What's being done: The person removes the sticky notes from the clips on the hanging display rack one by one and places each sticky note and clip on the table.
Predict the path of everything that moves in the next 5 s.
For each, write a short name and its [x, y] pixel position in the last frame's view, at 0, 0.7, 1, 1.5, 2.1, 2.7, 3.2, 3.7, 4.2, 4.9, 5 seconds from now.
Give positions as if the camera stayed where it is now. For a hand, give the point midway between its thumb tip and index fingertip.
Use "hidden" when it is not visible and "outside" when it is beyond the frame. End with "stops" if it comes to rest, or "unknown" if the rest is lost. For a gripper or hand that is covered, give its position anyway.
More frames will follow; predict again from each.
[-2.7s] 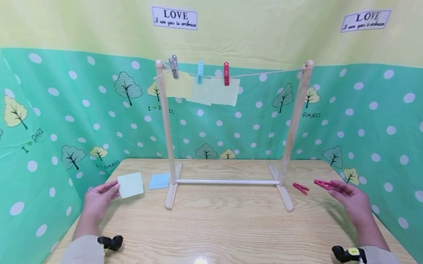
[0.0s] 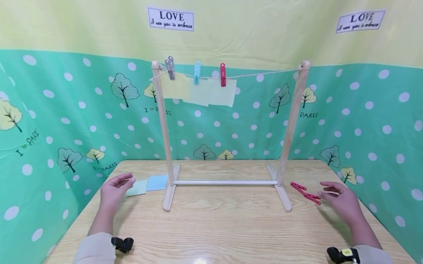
left hand: [128, 177] [142, 171] [147, 169] [159, 167] [175, 157] [187, 150] [199, 140] [209, 132] [217, 122] [223, 111] [224, 109]
right hand: [319, 188] [314, 178] [310, 175] [302, 166] [293, 150] [283, 139] [273, 123] [263, 105] [249, 84] [227, 67] [224, 67]

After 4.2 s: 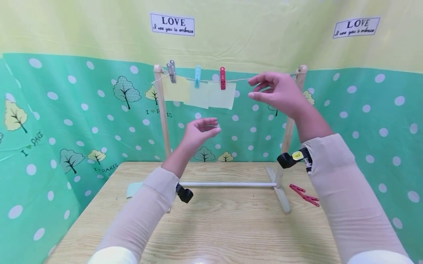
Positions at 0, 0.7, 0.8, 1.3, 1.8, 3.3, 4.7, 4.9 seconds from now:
pale yellow-green sticky note: [221, 95] [221, 95] [221, 95] [221, 95] [221, 96] [224, 112] [225, 123] [224, 126]
red clothespin: [223, 78] [223, 78] [223, 78] [223, 78] [224, 79] [247, 78] [256, 106] [259, 111]
left hand: [217, 124] [222, 113] [224, 111] [223, 107] [219, 106] [219, 123] [217, 135] [215, 138]
right hand: [248, 88] [226, 71] [224, 71] [219, 71] [222, 74] [249, 72] [262, 105] [264, 109]

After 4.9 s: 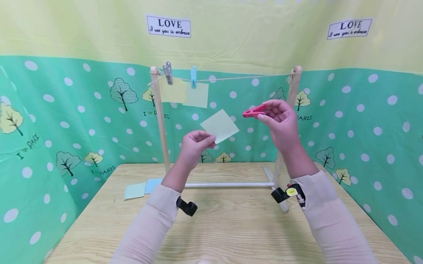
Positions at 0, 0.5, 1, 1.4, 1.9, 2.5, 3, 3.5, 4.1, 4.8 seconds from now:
pale yellow-green sticky note: [220, 126] [215, 132] [208, 138] [196, 143] [187, 156] [176, 168] [164, 176] [157, 180] [142, 184] [129, 192]
red clothespin: [254, 111] [259, 124] [265, 132] [271, 140] [275, 149] [279, 160] [285, 166] [294, 173] [302, 181] [311, 188]
left hand: [212, 138] [207, 144] [199, 149] [188, 155] [178, 167] [165, 177] [155, 183] [145, 188] [128, 192] [114, 199]
right hand: [259, 110] [264, 124] [271, 133] [277, 140] [280, 149] [284, 161] [290, 167] [298, 175] [306, 182] [314, 191]

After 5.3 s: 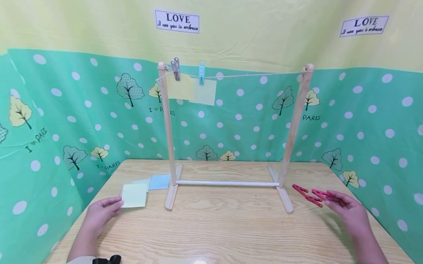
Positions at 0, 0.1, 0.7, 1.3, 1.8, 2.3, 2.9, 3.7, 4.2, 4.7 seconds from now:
pale yellow-green sticky note: [134, 195] [136, 195] [152, 194] [154, 193] [155, 196] [161, 197] stops
red clothespin: [321, 194] [323, 196] [329, 203] [333, 208] [332, 210] [331, 210] [331, 210] hidden hidden hidden
left hand: [120, 202] [123, 202] [136, 200] [140, 200] [139, 201] [138, 198] [144, 187] [155, 184] [165, 179] [172, 169]
right hand: [325, 198] [327, 199] [331, 207] [338, 210] [337, 212] [339, 208] [326, 192] [311, 186] [299, 174] [288, 161]

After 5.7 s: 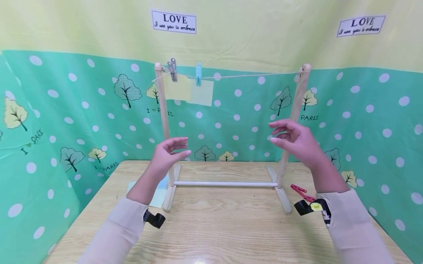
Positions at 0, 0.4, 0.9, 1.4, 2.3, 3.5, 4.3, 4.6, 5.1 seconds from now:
pale green sticky note: [201, 93] [201, 93] [201, 93] [201, 93] [201, 93] [199, 96] [202, 99] [204, 103] [205, 107]
light blue clothespin: [198, 75] [198, 75] [198, 75] [198, 75] [198, 75] [197, 76] [208, 70] [211, 73] [215, 85]
left hand: [186, 146] [190, 139] [194, 127] [191, 118] [196, 105] [189, 103] [193, 108] [195, 111] [195, 115]
right hand: [269, 133] [264, 124] [253, 109] [235, 94] [207, 73] [192, 74] [210, 61] [215, 66] [218, 79]

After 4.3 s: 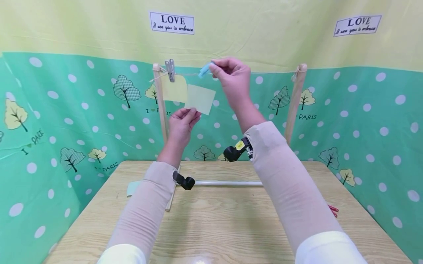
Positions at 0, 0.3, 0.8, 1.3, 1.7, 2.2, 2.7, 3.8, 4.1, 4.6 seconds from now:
pale green sticky note: [200, 99] [202, 103] [202, 107] [199, 111] [196, 116] [191, 123] [185, 134] [177, 157] [174, 162] [166, 171]
light blue clothespin: [206, 70] [209, 73] [212, 85] [214, 98] [221, 108] [233, 120] [248, 131] [272, 160] [277, 165] [283, 175]
left hand: [191, 108] [193, 111] [193, 115] [190, 120] [186, 124] [181, 133] [173, 144] [162, 161] [159, 165] [149, 170]
right hand: [207, 62] [212, 67] [215, 79] [216, 95] [225, 107] [238, 120] [253, 132] [277, 160] [283, 165] [288, 175]

